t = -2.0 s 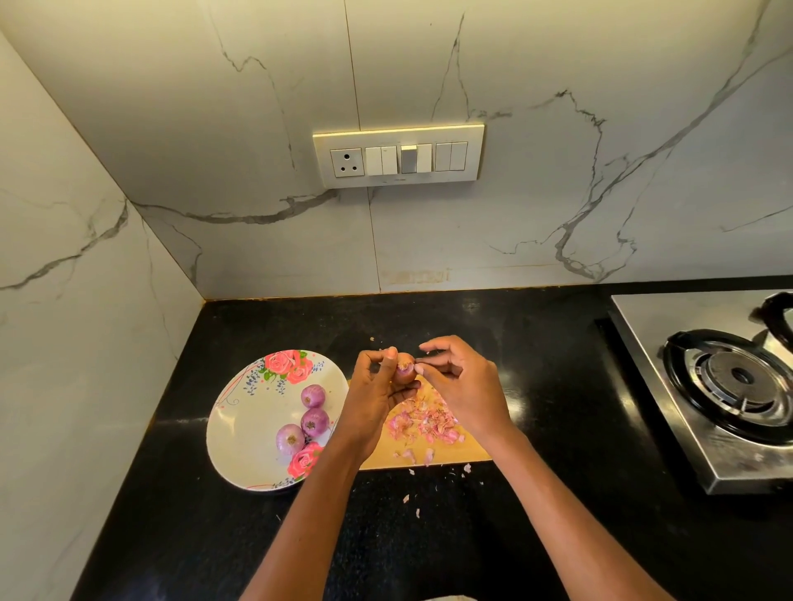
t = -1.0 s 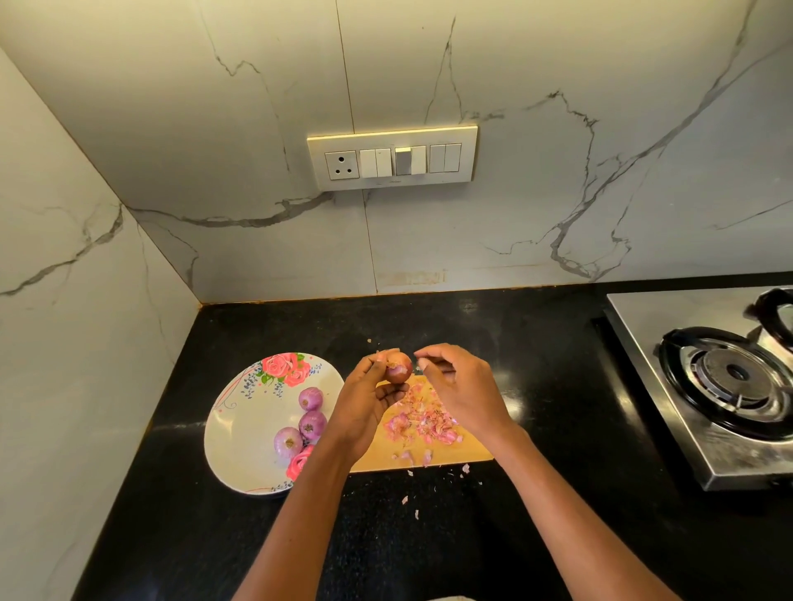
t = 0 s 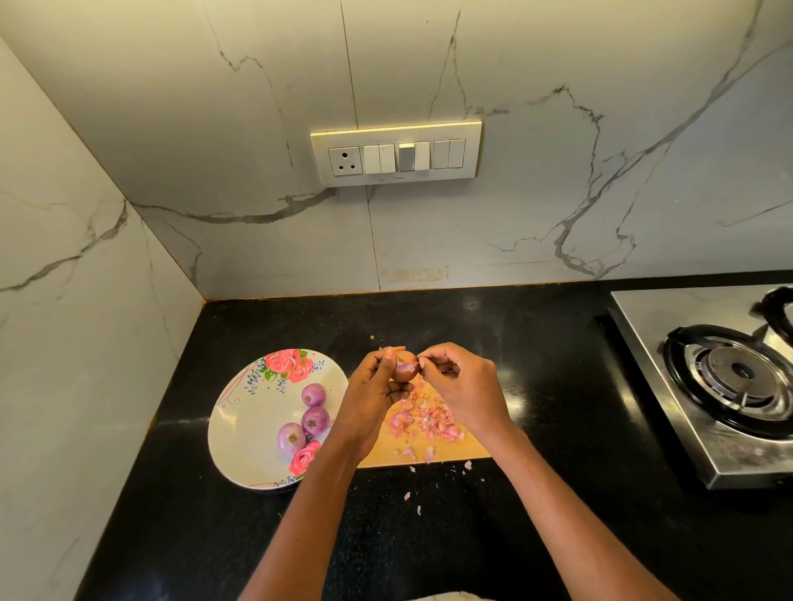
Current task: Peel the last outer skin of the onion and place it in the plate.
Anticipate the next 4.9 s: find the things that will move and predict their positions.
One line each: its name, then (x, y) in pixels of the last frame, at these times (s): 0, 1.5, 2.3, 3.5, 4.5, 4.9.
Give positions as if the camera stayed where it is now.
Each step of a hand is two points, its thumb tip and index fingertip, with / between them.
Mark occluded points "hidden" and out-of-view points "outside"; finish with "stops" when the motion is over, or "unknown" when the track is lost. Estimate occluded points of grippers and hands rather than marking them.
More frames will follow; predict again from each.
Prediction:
small red onion: (404, 366) (408, 365) (409, 351) (401, 352) (412, 357) (420, 357)
left hand: (390, 354)/(404, 350) (400, 355)/(405, 357) (400, 340)/(402, 336) (390, 345)/(393, 338) (402, 350)/(412, 336) (419, 359)/(416, 345)
right hand: (424, 362)/(421, 355) (418, 370)/(418, 360) (419, 358)/(429, 335) (421, 353)/(420, 337) (420, 360)/(420, 347) (432, 352)/(430, 347)

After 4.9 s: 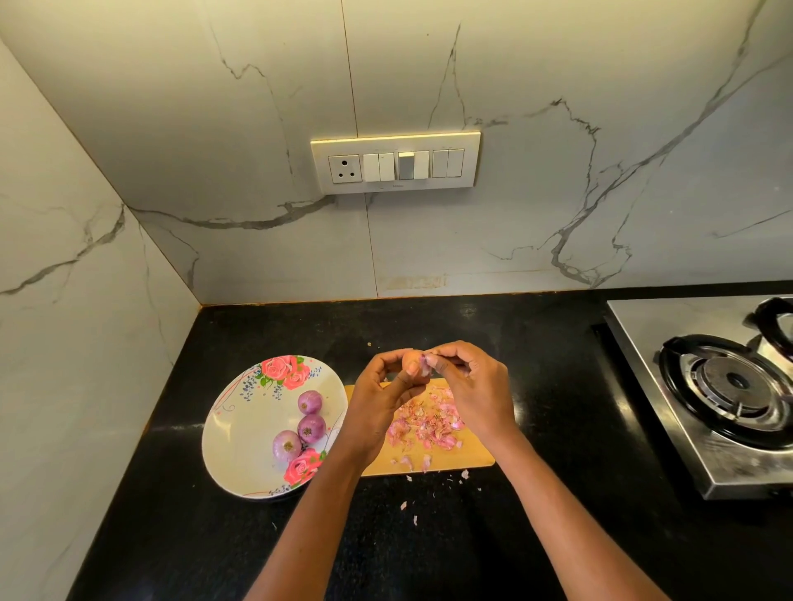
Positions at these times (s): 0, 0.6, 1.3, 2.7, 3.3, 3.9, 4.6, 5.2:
small red onion: (418, 366) (409, 362) (398, 360) (407, 372) (406, 371) (400, 369) (405, 374) (403, 375)
left hand: (417, 367)/(413, 353) (409, 363)/(406, 352) (380, 364)/(396, 353) (403, 366)/(405, 357) (396, 370)/(405, 355) (392, 362)/(401, 354) (396, 367)/(401, 360) (396, 366)/(402, 361)
right hand: (430, 360)/(428, 355) (424, 366)/(423, 358) (438, 361)/(434, 351) (424, 371)/(421, 359) (443, 366)/(440, 360) (418, 369)/(415, 353) stops

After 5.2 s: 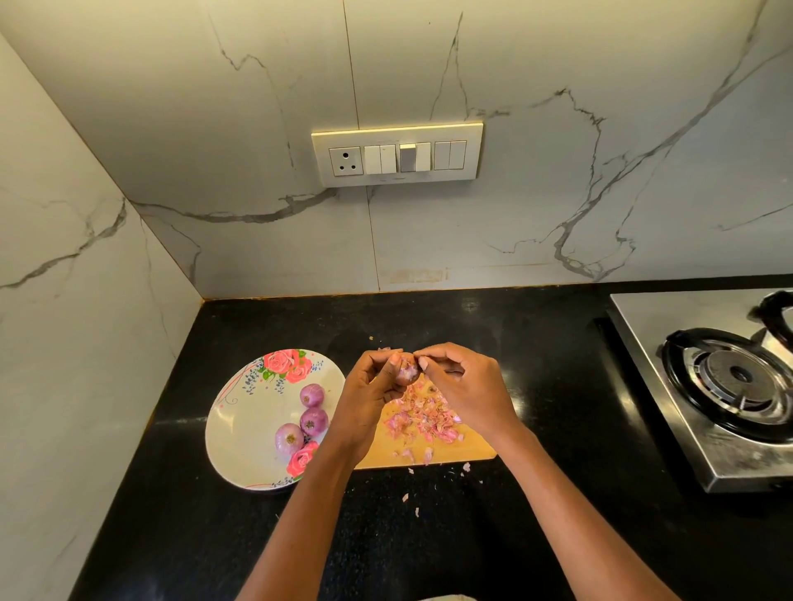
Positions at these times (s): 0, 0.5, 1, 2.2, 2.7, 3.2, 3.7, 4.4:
left hand: (398, 359)/(404, 354) (405, 358)/(405, 351) (392, 359)/(402, 351) (404, 360)/(403, 347) (384, 354)/(392, 341) (392, 359)/(394, 343) (398, 358)/(402, 351) (389, 364)/(397, 355)
right hand: (423, 364)/(417, 354) (426, 360)/(423, 356) (445, 366)/(436, 362) (417, 361)/(420, 355) (448, 352)/(444, 350) (421, 362)/(416, 348) (421, 366)/(419, 355) (442, 370)/(438, 361)

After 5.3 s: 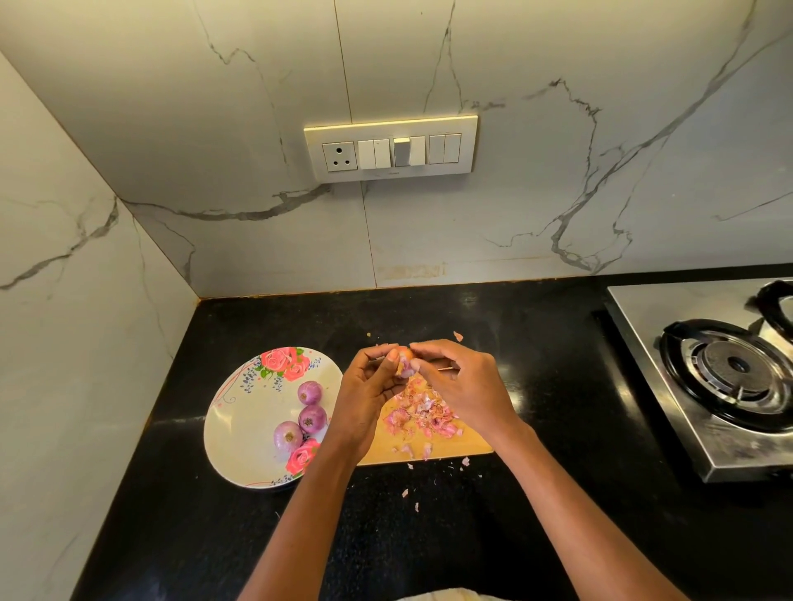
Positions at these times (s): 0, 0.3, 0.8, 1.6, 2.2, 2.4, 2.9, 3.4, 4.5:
left hand: (394, 355)/(398, 348) (394, 358)/(396, 349) (398, 353)/(391, 343) (387, 356)/(396, 349) (385, 357)/(396, 345) (383, 361)/(397, 346) (413, 367)/(407, 338) stops
right hand: (418, 363)/(414, 345) (422, 364)/(416, 349) (418, 366)/(422, 340) (435, 357)/(429, 348) (417, 362)/(418, 345) (420, 360)/(415, 346) (420, 359)/(414, 348) (427, 356)/(420, 348) (420, 359)/(427, 333)

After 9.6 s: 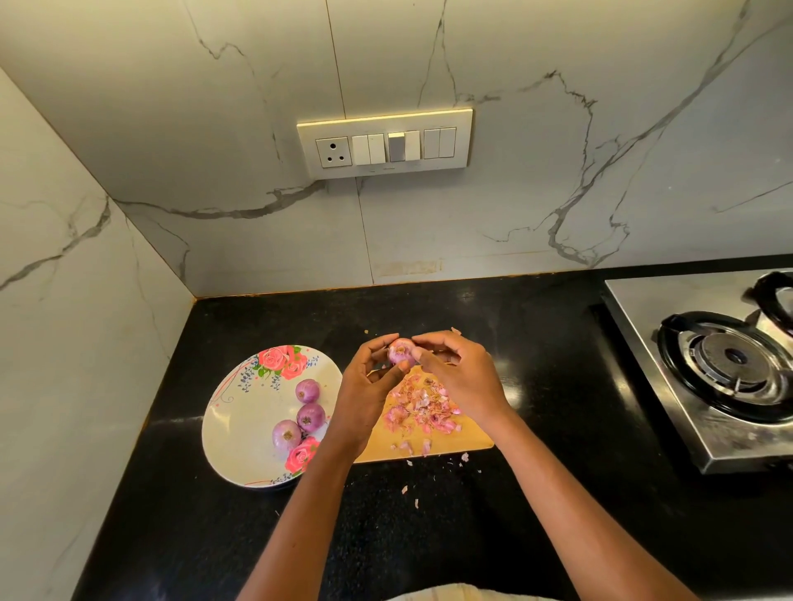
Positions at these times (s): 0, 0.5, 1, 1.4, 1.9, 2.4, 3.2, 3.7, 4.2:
left hand: (409, 360)/(397, 334) (413, 361)/(401, 335) (408, 357)/(398, 334) (406, 355)/(398, 334) (409, 359)/(397, 338) (408, 364)/(395, 341) (392, 356)/(394, 335) (399, 351)/(389, 331) (405, 356)/(395, 337)
right hand: (415, 350)/(414, 340) (420, 354)/(418, 349) (423, 357)/(419, 347) (448, 348)/(435, 351) (420, 353)/(416, 342) (421, 357)/(418, 350) (437, 356)/(430, 350) (414, 349)/(412, 341) (422, 354)/(420, 347)

